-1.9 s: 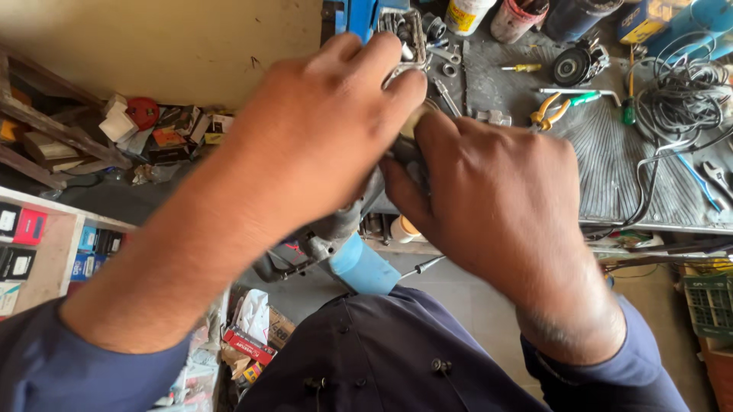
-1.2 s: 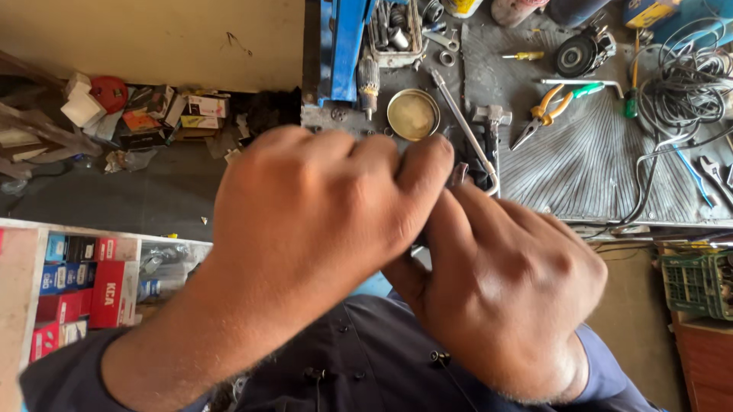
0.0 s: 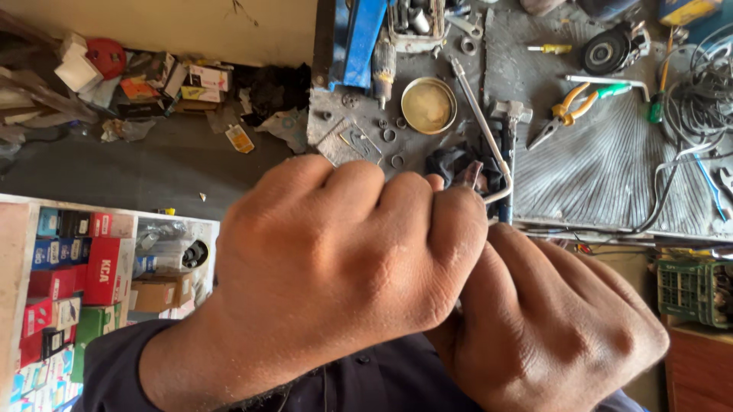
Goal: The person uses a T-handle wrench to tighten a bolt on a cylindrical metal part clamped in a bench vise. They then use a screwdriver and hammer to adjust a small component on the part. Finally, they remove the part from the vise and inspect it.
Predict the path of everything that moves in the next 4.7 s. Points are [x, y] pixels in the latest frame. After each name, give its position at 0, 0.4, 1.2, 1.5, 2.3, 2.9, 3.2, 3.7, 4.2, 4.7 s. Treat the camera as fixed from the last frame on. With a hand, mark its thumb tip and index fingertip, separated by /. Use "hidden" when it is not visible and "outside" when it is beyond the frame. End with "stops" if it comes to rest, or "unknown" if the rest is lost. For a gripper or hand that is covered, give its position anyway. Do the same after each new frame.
T-handle wrench: hidden [430, 296] [384, 223] [395, 222] [411, 217] [408, 215] [411, 216] [411, 225] [402, 226] [376, 197]
small sledge hammer: [507, 154] [507, 154] [507, 154] [503, 148] [540, 136] [621, 204] [584, 200] [625, 79] [543, 158] [533, 166]
left hand: [416, 195]/[396, 239] [397, 179]/[383, 197] [390, 243]/[396, 246] [395, 245]/[395, 247] [407, 244]/[396, 233] [398, 248]/[393, 237] [400, 248]/[394, 234] [395, 252]/[388, 246] [397, 251]/[392, 241] [386, 242]/[384, 230]
right hand: [451, 228]/[472, 237] [413, 283]/[449, 237] [642, 155]/[625, 141] [479, 153]/[514, 155] [532, 119]/[524, 134] [644, 269]/[668, 203] [607, 250]/[637, 178] [622, 152]/[646, 133] [537, 156]/[553, 147] [380, 248]/[426, 210]

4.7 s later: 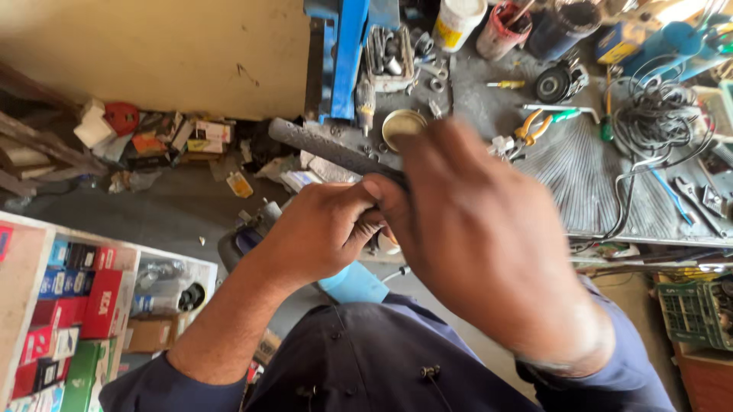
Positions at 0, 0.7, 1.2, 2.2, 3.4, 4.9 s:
T-handle wrench: [372, 169] [359, 171] [344, 176] [314, 196] [292, 206] [333, 175]
left hand: [383, 222]/[382, 210] [309, 209]/[455, 84] [460, 202]/[439, 209] [347, 151]/[410, 210] [342, 233]/[390, 262] [402, 259]/[407, 220]
right hand: [378, 182]/[408, 159] [350, 187]/[395, 173] [382, 176]/[360, 147] [374, 229]/[368, 196] [372, 223]/[347, 182] [367, 196]/[379, 177]

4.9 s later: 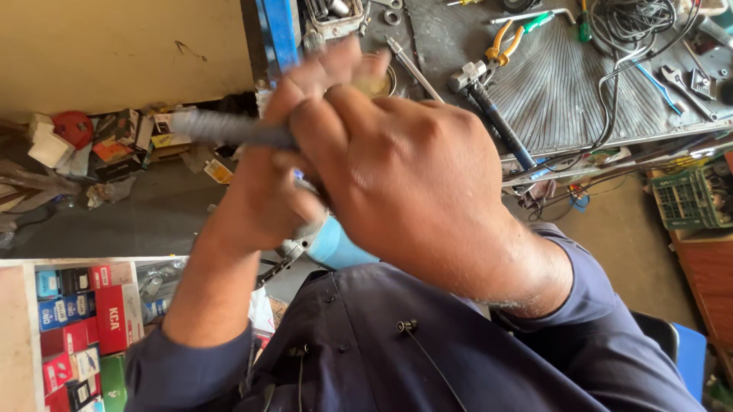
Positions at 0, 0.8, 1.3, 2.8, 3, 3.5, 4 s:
T-handle wrench: [275, 136] [321, 103] [218, 193] [453, 181] [554, 133] [542, 125] [539, 89]
left hand: [377, 213]/[375, 168] [334, 160]/[323, 158] [286, 217]/[286, 206] [520, 187]/[516, 170] [586, 162]/[578, 141] [566, 144]/[559, 132] [552, 127]/[555, 121]
right hand: [321, 151]/[330, 126] [352, 217]/[351, 195] [366, 248]/[363, 245] [514, 219]/[517, 209] [539, 217]/[532, 206] [602, 182]/[604, 180] [624, 93]/[629, 90]

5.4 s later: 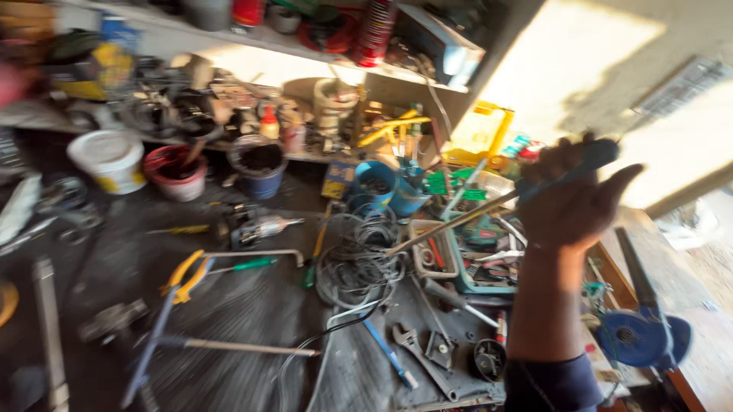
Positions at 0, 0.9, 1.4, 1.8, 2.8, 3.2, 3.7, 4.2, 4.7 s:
blue-handled screwdriver: [527, 190] outside hidden hidden hidden hidden hidden hidden hidden
left hand: [226, 395]/[228, 378] outside unknown
right hand: [645, 169]/[587, 147] outside unknown

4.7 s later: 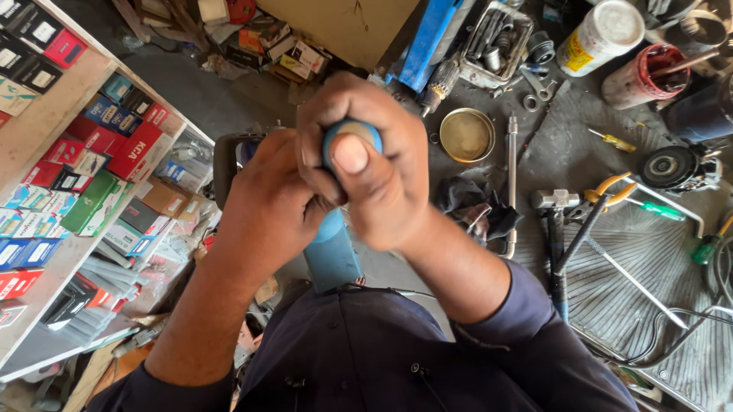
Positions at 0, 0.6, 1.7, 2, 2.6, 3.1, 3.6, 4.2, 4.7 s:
blue-handled screwdriver: [344, 147] [319, 138] [347, 156] [348, 153] [277, 125] [465, 207] outside outside outside
left hand: [338, 191]/[331, 174] [328, 188]/[325, 156] [341, 196]/[333, 162] [342, 196]/[334, 162] [341, 199]/[327, 165] [409, 220]/[400, 205] [499, 396]/[508, 381] outside outside
right hand: [345, 139]/[319, 129] [341, 146]/[310, 143] [355, 172]/[307, 168] [353, 157]/[303, 162] [333, 163]/[293, 173] [713, 200]/[548, 218] outside outside outside

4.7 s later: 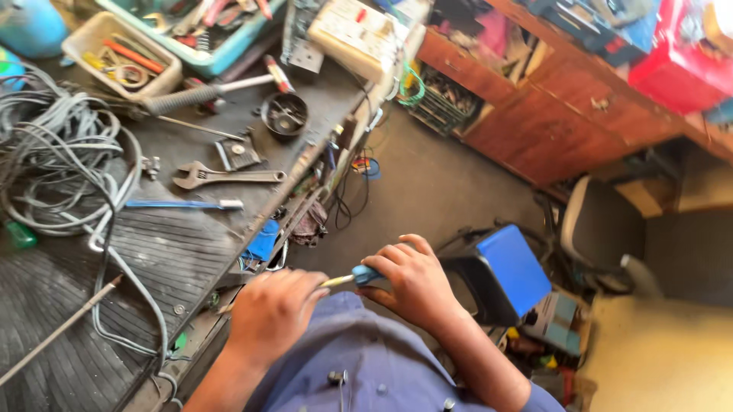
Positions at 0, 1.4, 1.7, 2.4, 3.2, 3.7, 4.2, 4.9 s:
blue-handled screwdriver: [355, 276] [266, 132] [274, 165] [211, 145] [244, 144] [222, 141] [227, 143] [213, 149]
silver open-end spanner: hidden hidden hidden outside [257, 140] [256, 120] [259, 127] [261, 97]
left hand: [326, 296]/[319, 285] [272, 161]/[263, 168] [287, 192]/[276, 198] [214, 181]/[215, 185] [225, 172]/[245, 185] [219, 168]/[237, 181] [219, 172]/[234, 189] [212, 179]/[236, 189]
right hand: [366, 293]/[369, 265] [162, 11]/[141, 1] [146, 20]/[137, 18] outside [255, 139]/[250, 132] [256, 127]/[250, 123] [254, 134]/[247, 129] [269, 56]/[257, 61]

